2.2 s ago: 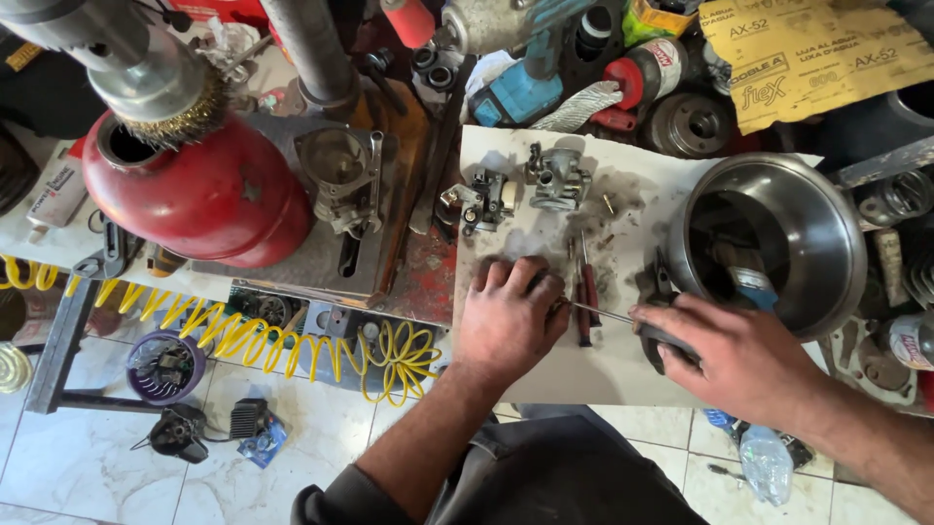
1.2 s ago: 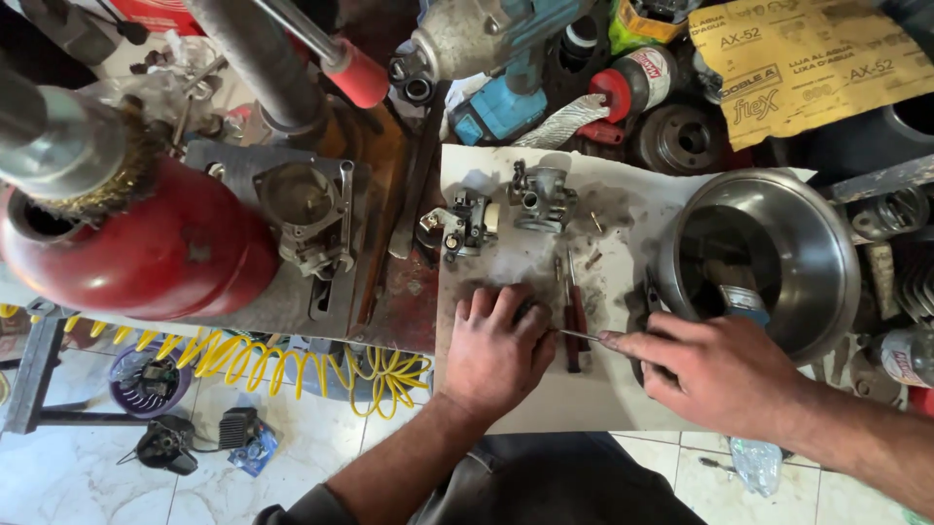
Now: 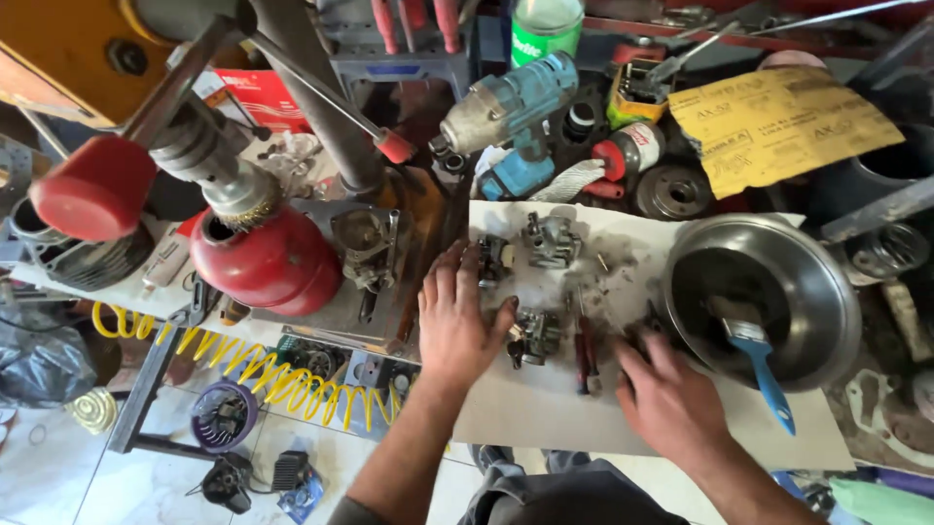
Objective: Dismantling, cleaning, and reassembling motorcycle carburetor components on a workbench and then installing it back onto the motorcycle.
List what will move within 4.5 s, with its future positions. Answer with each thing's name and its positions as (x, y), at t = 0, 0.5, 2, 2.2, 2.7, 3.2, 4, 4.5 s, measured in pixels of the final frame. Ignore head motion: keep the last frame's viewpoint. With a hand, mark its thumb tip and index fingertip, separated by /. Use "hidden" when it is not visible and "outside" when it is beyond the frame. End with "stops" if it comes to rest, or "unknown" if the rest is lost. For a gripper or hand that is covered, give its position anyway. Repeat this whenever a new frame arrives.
carburetor body with open float chamber: (534, 335) (534, 335) (547, 345) (533, 354) (529, 373) (539, 380) (536, 363) (533, 379)
carburetor body with black lever: (487, 260) (490, 266) (504, 283) (500, 286) (507, 297) stops
cream plastic carburetor float: (506, 255) (501, 256) (513, 276) (509, 281) (523, 306) (530, 309) (523, 303) (520, 307)
screwdriver with dark handle and orange end: (628, 346) (607, 368) (621, 394) stops
left hand: (511, 306)/(472, 252) (494, 295)/(477, 242) (536, 376)/(518, 329) (536, 401)/(511, 344) (569, 410)/(487, 373) (565, 407)/(504, 374) (541, 381)/(499, 344) (511, 398)/(501, 386)
right hand: (625, 386)/(615, 335) (603, 383)/(609, 367) (509, 312)/(512, 254) (501, 316)/(507, 252) (513, 333)/(502, 260) (521, 329)/(511, 264) (531, 327)/(536, 278) (543, 379)/(551, 363)

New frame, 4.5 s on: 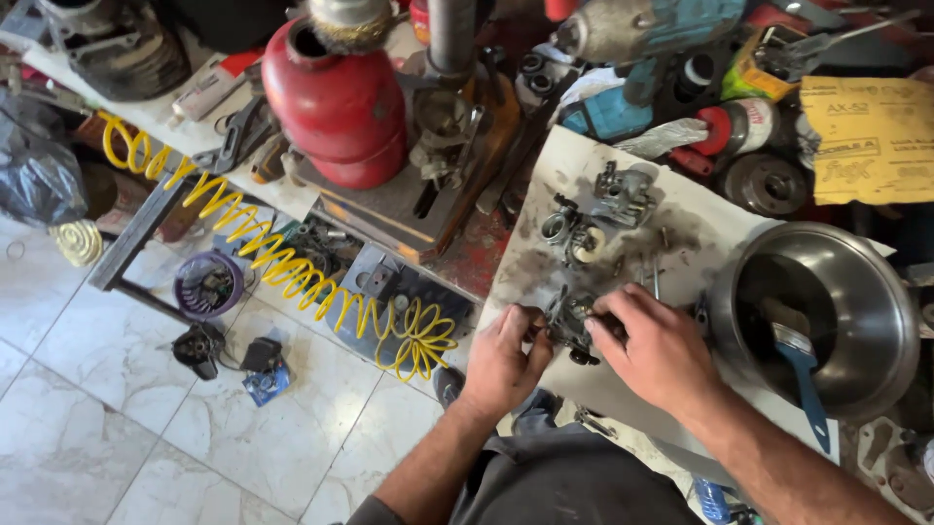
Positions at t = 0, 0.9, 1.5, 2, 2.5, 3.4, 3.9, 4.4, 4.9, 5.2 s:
cream plastic carburetor float: (588, 244) (588, 244) (592, 244) (597, 241) (601, 238) (621, 308) (648, 311) (653, 312) (658, 322) (656, 322)
thin metal float pin: hidden hidden hidden hidden hidden (547, 348) (555, 397) (545, 344) hidden hidden
left hand: (544, 335)/(538, 320) (545, 352)/(528, 322) (584, 264)/(558, 245) (583, 248)/(562, 245) (573, 281)/(554, 273) (542, 365)/(534, 357) (578, 400)/(562, 387) (537, 359)/(522, 351) (579, 507)/(561, 457) (599, 508)/(591, 401)
right hand: (587, 326)/(600, 312) (593, 354)/(608, 300) (592, 281)/(605, 222) (585, 274)/(603, 226) (595, 264)/(601, 241) (629, 336)/(631, 306) (646, 338)/(658, 310) (648, 341)/(656, 312) (652, 353)/(665, 319) (649, 351)/(662, 321)

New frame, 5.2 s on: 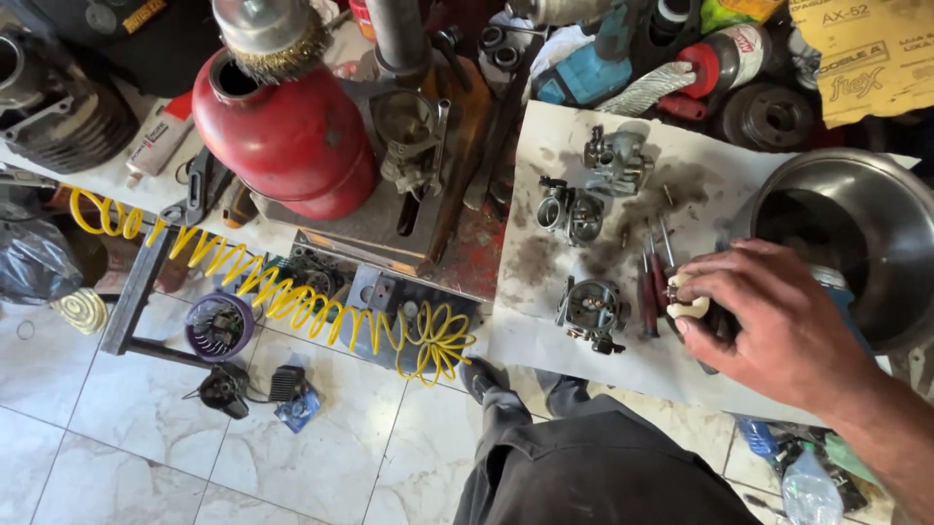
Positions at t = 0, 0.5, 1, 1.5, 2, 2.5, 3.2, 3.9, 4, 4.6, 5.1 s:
carburetor body with open float chamber: (591, 311) (597, 307) (619, 309) (634, 297) (634, 299) (695, 339) (706, 354) (712, 355) (712, 355) stops
cream plastic carburetor float: (687, 298) (686, 299) (681, 294) (684, 286) (708, 287) (754, 323) (749, 350) (754, 354) (754, 357) (754, 363) (751, 367)
left hand: outside/(646, 435) (601, 354)/(580, 263) (641, 359)/(575, 275) (626, 343)/(597, 283) (641, 342)/(627, 270) (642, 350)/(677, 304) (651, 372)/(704, 322) stops
right hand: (683, 326)/(692, 293) (680, 331)/(690, 296) (678, 322)/(683, 292) (682, 316)/(687, 285) (709, 318)/(713, 287) (767, 366)/(762, 320) (782, 397)/(750, 349) (791, 405)/(749, 356) (788, 409)/(747, 360) (782, 412)/(752, 357) (786, 417)/(742, 366)

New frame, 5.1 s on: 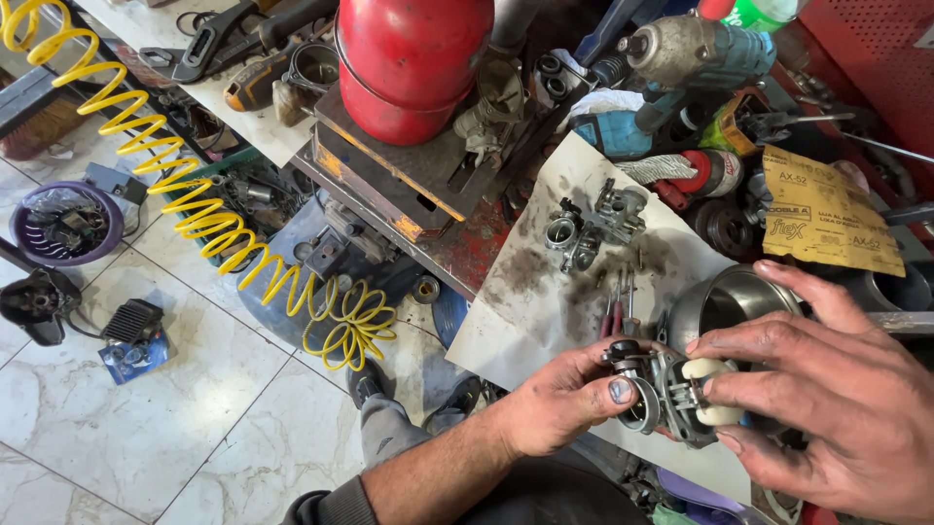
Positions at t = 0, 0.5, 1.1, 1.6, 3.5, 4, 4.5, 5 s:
carburetor body with open float chamber: (660, 392) (662, 395) (651, 391) (592, 326) (554, 295) (562, 302) stops
cream plastic carburetor float: (712, 392) (709, 400) (696, 390) (618, 307) (563, 276) stops
left hand: (624, 386)/(665, 358) (628, 392)/(667, 365) (629, 394)/(659, 363) (594, 358)/(576, 299) (544, 325)/(568, 285) stops
right hand: (723, 441)/(713, 387) (722, 446)/(710, 389) (717, 435)/(698, 385) (628, 358)/(638, 318) (744, 430)/(706, 450) (584, 310)/(586, 300) (581, 310)/(583, 299) (576, 316)/(582, 298)

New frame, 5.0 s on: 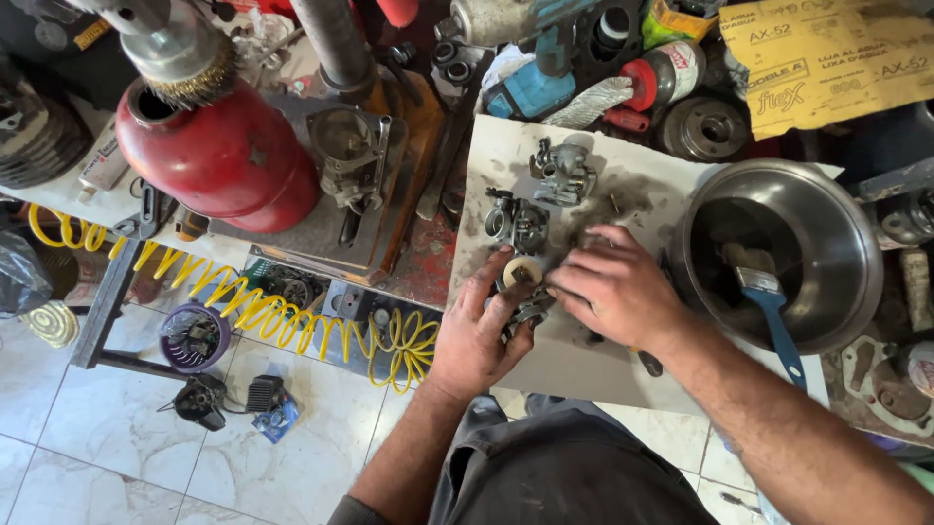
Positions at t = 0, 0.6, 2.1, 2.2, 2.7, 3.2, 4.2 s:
carburetor body with open float chamber: (524, 296) (522, 297) (522, 297) (520, 297) (497, 357) outside outside
cream plastic carburetor float: (522, 274) (520, 275) (523, 276) (523, 278) (533, 369) outside outside
left hand: (526, 325)/(527, 279) (526, 326)/(526, 278) (524, 325)/(490, 272) (523, 325)/(487, 263) (492, 407)/(568, 387) outside outside
right hand: (557, 298)/(555, 279) (553, 295)/(553, 279) (550, 342)/(550, 292) (552, 342)/(550, 293) (606, 381)/(594, 362) outside outside

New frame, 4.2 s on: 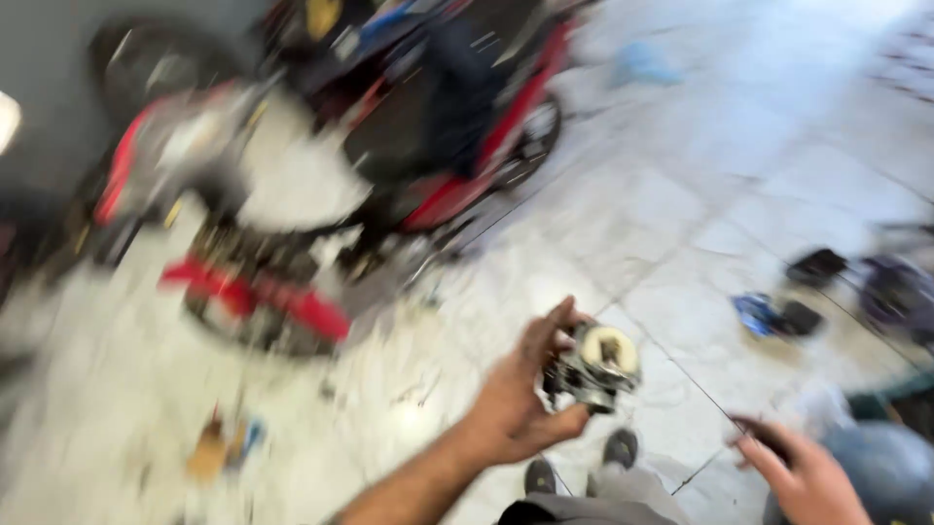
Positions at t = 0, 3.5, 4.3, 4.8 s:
carburetor body with open float chamber: (591, 369) hidden hidden outside
cream plastic carburetor float: (609, 350) hidden hidden outside
screwdriver with yellow and black handle: hidden outside (852, 405) (635, 346)
right hand: (741, 450)/(739, 434) outside (864, 402)/(845, 415) (647, 356)/(631, 353)

